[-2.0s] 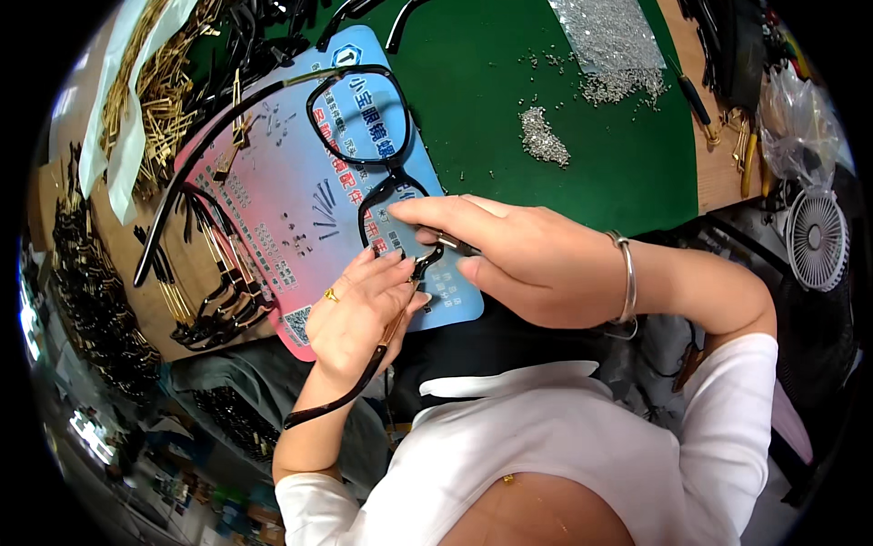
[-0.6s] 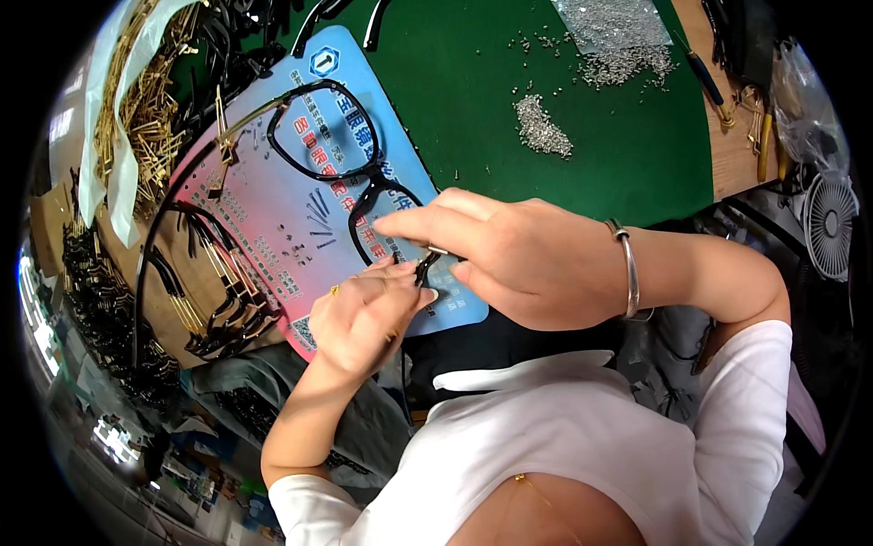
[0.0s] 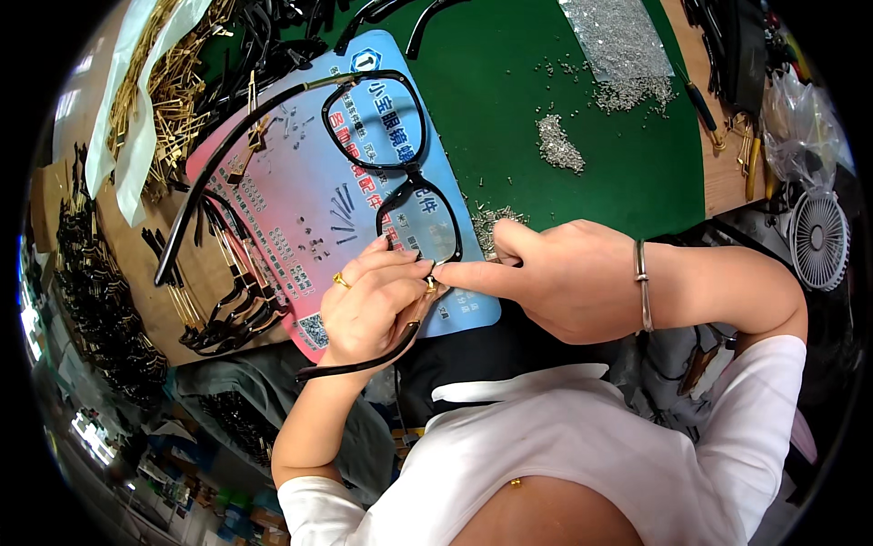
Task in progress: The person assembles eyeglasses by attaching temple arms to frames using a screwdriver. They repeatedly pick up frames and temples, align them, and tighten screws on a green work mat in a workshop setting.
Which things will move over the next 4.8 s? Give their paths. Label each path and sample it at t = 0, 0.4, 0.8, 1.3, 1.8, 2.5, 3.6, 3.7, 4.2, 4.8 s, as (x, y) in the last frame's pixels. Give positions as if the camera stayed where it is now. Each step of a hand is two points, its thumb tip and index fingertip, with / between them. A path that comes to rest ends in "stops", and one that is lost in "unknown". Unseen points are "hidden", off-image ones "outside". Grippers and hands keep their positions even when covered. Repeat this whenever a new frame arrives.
black eyeglasses with gold and black temples: (412, 173) (410, 171) (412, 173) (404, 246) (329, 250) hidden hidden hidden hidden hidden
blue and black electric screwdriver: (502, 262) (504, 265) (488, 267) (539, 271) (550, 227) (609, 260) (560, 232) (584, 251) (593, 258) (604, 265)
left hand: (433, 286)/(419, 284) (434, 285)/(422, 282) (430, 283)/(417, 286) (466, 339)/(453, 331) (489, 341)/(387, 300) (277, 304)/(241, 285) (244, 153)/(234, 107) (241, 172)/(234, 128) (118, 222)/(91, 214) unknown
right hand: (538, 289)/(454, 272) (531, 298)/(458, 269) (518, 290)/(449, 259) (556, 290)/(507, 242) (541, 246)/(512, 228) (568, 236)/(541, 228) (548, 239)/(516, 223) (541, 246)/(509, 232) unknown

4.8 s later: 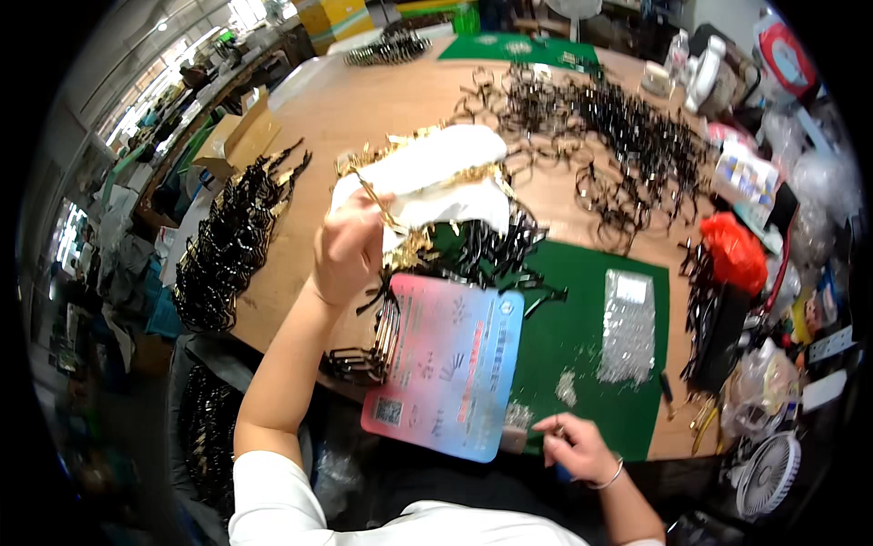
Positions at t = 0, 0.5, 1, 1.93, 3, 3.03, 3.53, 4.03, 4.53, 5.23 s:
blue and black electric screwdriver: (562, 461) (559, 455) (574, 458) (605, 463) (605, 459) (604, 459) (602, 473) (605, 435) (574, 450) (564, 452)
gold metal temple piece: (374, 199) hidden hidden (476, 354) (510, 377) (508, 379) (497, 410) (527, 427) (513, 446) (516, 452)
black plastic temple tip: (544, 299) (544, 299) (531, 302) (580, 422) (586, 422) (585, 422) (597, 433) (599, 429) (575, 412) (568, 429)
left hand: (374, 212)/(375, 205) (372, 248)/(374, 237) (493, 391)/(491, 382) (479, 361)/(485, 359) (503, 375)/(507, 368) (501, 377)/(507, 369) (500, 417)/(513, 408) (518, 432)/(534, 422) (513, 447)/(527, 433) (519, 453)/(530, 422)
right hand: (546, 441)/(536, 429) (542, 441)/(532, 431) (555, 306)/(558, 301) (580, 445)/(587, 442) (584, 448)/(585, 442) (583, 449)/(584, 442) (573, 444)/(578, 439) (583, 429)/(592, 429) (545, 423)/(561, 419) (532, 441)/(542, 435)

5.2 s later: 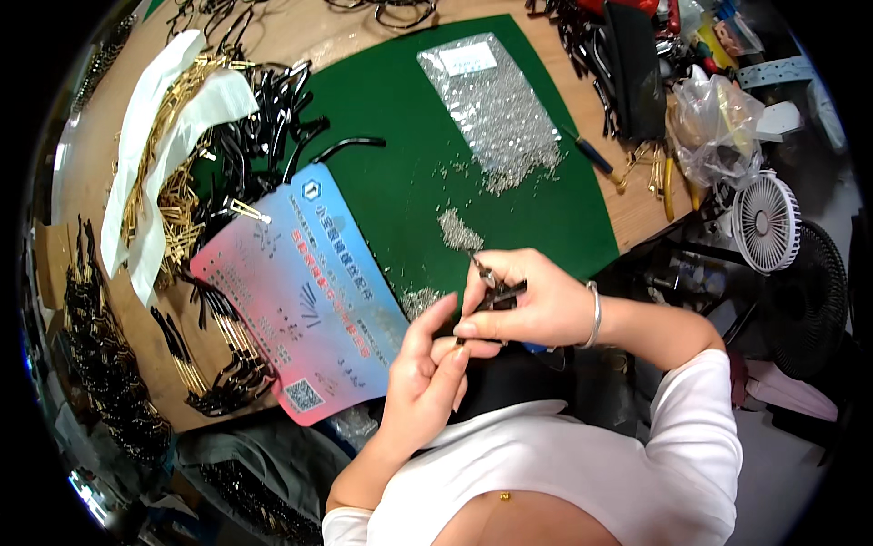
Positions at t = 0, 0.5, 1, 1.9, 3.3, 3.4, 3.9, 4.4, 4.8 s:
blue and black electric screwdriver: (516, 321) (522, 273) (538, 275) (452, 326) (496, 306) (506, 302) (500, 300) (519, 303) (537, 305)
gold metal temple piece: (458, 347) (389, 330) (392, 338) (400, 317) hidden hidden hidden hidden hidden
black plastic temple tip: (499, 295) (413, 281) (421, 291) (421, 267) (425, 291) (377, 282) (254, 198) (364, 279) (370, 279)
left hand: (461, 347)/(449, 296) (394, 325)/(391, 298) (399, 327)/(396, 300) (401, 314)/(404, 291) (399, 317)/(395, 305) (342, 303)/(336, 290) (223, 211)/(222, 205) (358, 273)/(356, 273) (368, 278)/(370, 270)
right hand: (464, 332)/(473, 314) (553, 303)/(522, 255) (546, 299)/(498, 252) (463, 338)/(418, 308) (493, 315)/(462, 289) (497, 314)/(466, 295) (487, 305)/(455, 294) (548, 48)/(547, 54) (558, 61)/(559, 43)

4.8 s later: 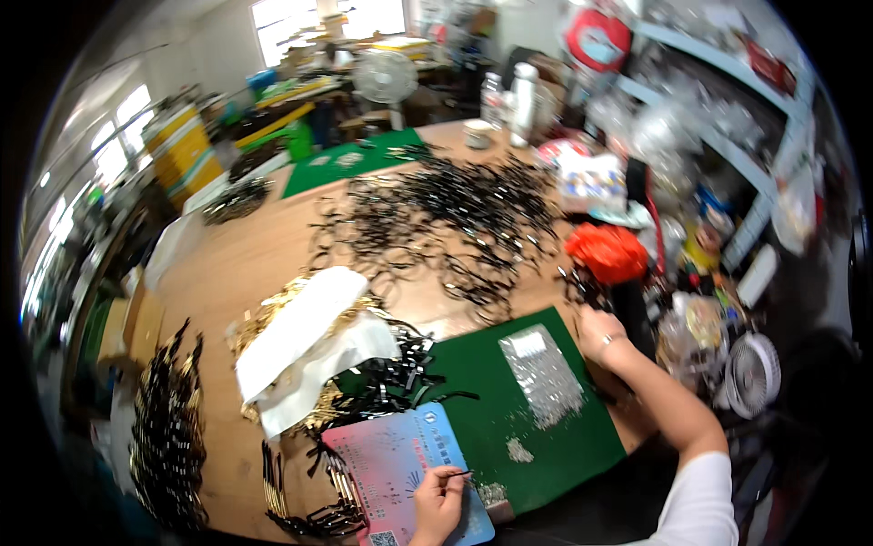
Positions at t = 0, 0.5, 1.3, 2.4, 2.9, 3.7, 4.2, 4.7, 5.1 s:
blue and black electric screwdriver: (564, 486) (579, 482) (561, 484) (560, 475) (566, 482) (556, 454) stops
black plastic temple tip: (457, 474) (447, 475) (510, 472) (529, 483) (523, 471) (515, 452) (466, 494) (458, 486) (468, 481)
black plastic temple tip: hidden (548, 451) (537, 450) (544, 477) (541, 489) (507, 451) (455, 493) (441, 491) (454, 486)
left hand: (457, 472)/(457, 469) (466, 469)/(478, 459) (515, 488)/(521, 478) (531, 502)/(536, 494) (533, 518)/(538, 505) (505, 476)/(505, 461) (464, 502)/(463, 490) (461, 502)/(464, 491) unknown
right hand: (583, 331)/(584, 317) (538, 469)/(543, 462) (520, 471)/(531, 459) (526, 485)/(529, 479) (543, 497)/(551, 491) (563, 472)/(551, 444) (571, 480)/(536, 449) stops

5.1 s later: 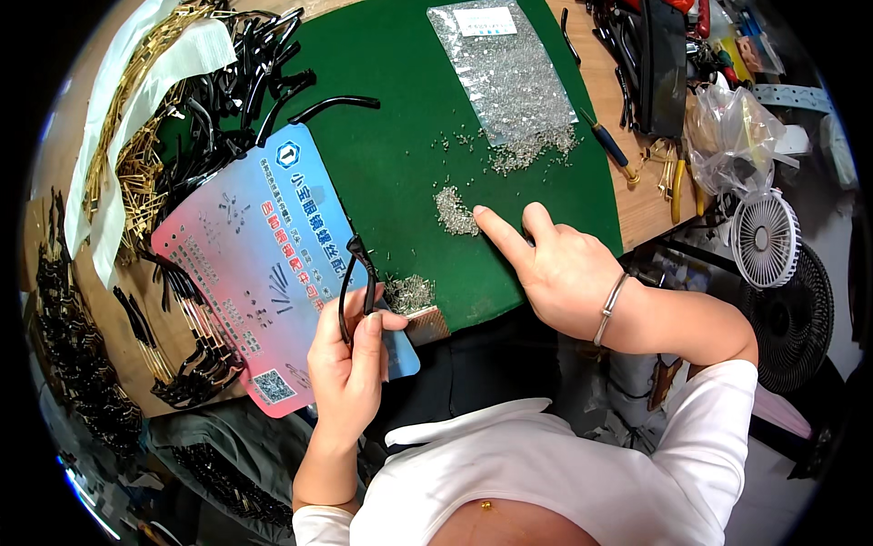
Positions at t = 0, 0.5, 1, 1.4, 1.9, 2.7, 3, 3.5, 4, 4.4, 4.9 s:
blue and black electric screwdriver: (528, 238) (525, 295) (519, 366) (517, 368) (526, 201) (512, 39) (611, 28) (431, 349) (442, 376) (445, 367) (464, 338)
gold metal temple piece: hidden hidden hidden hidden (369, 362) hidden hidden hidden (317, 343) (315, 343) (308, 348)
black plastic temple tip: (371, 276) (392, 261) (388, 264) (387, 260) (360, 277) (322, 301) (321, 270) (278, 271) (265, 296) (258, 301) (252, 310)
black plastic temple tip: (347, 289) (371, 274) (407, 245) (408, 244) (375, 280) (329, 331) (331, 300) (293, 318) (257, 336) (254, 335) (253, 365)
black eyeglass frame front: hidden hidden hidden hidden hidden outside outside (390, 339) (407, 382) (403, 373) (398, 372)
right hand: (538, 272)/(488, 210) (529, 300)/(466, 242) (457, 347)/(406, 302) (438, 342)/(403, 305) (478, 307)/(442, 266) outside outside (429, 365)/(412, 346) (438, 390)/(417, 371) (438, 383)/(415, 361) (453, 359)/(428, 335)

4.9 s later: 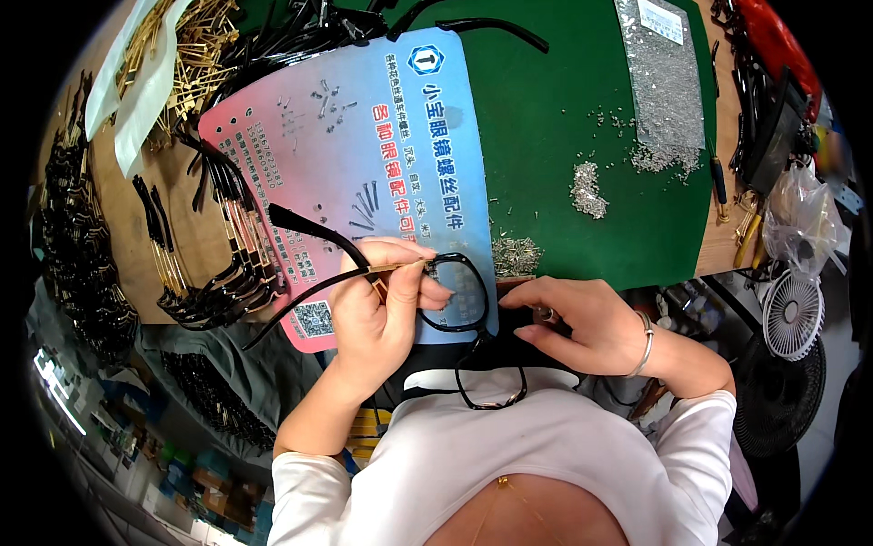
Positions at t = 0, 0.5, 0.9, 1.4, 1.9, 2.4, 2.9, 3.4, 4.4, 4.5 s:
blue and black electric screwdriver: (546, 315) (541, 311) (549, 313) (577, 248) (573, 241) (571, 279) (526, 280) (521, 272) (593, 255) (592, 287)
gold metal temple piece: (378, 288) (399, 304) (385, 288) (397, 259) (420, 266) (418, 258) (419, 258) (424, 254) (310, 246) (331, 246)
black plastic temple tip: (316, 229) (352, 266) (335, 221) (357, 205) (392, 216) (411, 164) (413, 163) (417, 157) (210, 224) (242, 250)
gold metal temple piece: (393, 268) (413, 276) (397, 262) (414, 246) (439, 255) (440, 224) (442, 224) (444, 222) (408, 113) (408, 113)
black plastic temple tip: (303, 296) (358, 357) (316, 284) (334, 252) (364, 286) (365, 152) (371, 142) (378, 135) (309, 115) (309, 115)
black eyeglass frame front: (477, 336) (478, 341) (482, 338) (470, 349) (466, 350) (445, 363) (442, 365) (444, 360) (454, 234) (454, 234)
left hand: (413, 262)/(413, 253) (422, 266)/(416, 254) (414, 258)/(413, 251) (425, 245)/(426, 238) (442, 254)/(442, 242) (450, 239)/(453, 240) (454, 238)/(452, 245) (456, 238)/(448, 241) (296, 226)/(310, 195) (308, 243)/(321, 214)
right hand: (527, 333)/(511, 302) (526, 328)/(510, 299) (533, 334)/(519, 300) (573, 275)/(531, 208) (568, 271)/(528, 199) (567, 300)/(502, 252) (539, 298)/(481, 272) (530, 295)/(492, 253) (602, 292)/(583, 226) (605, 295)/(571, 228)

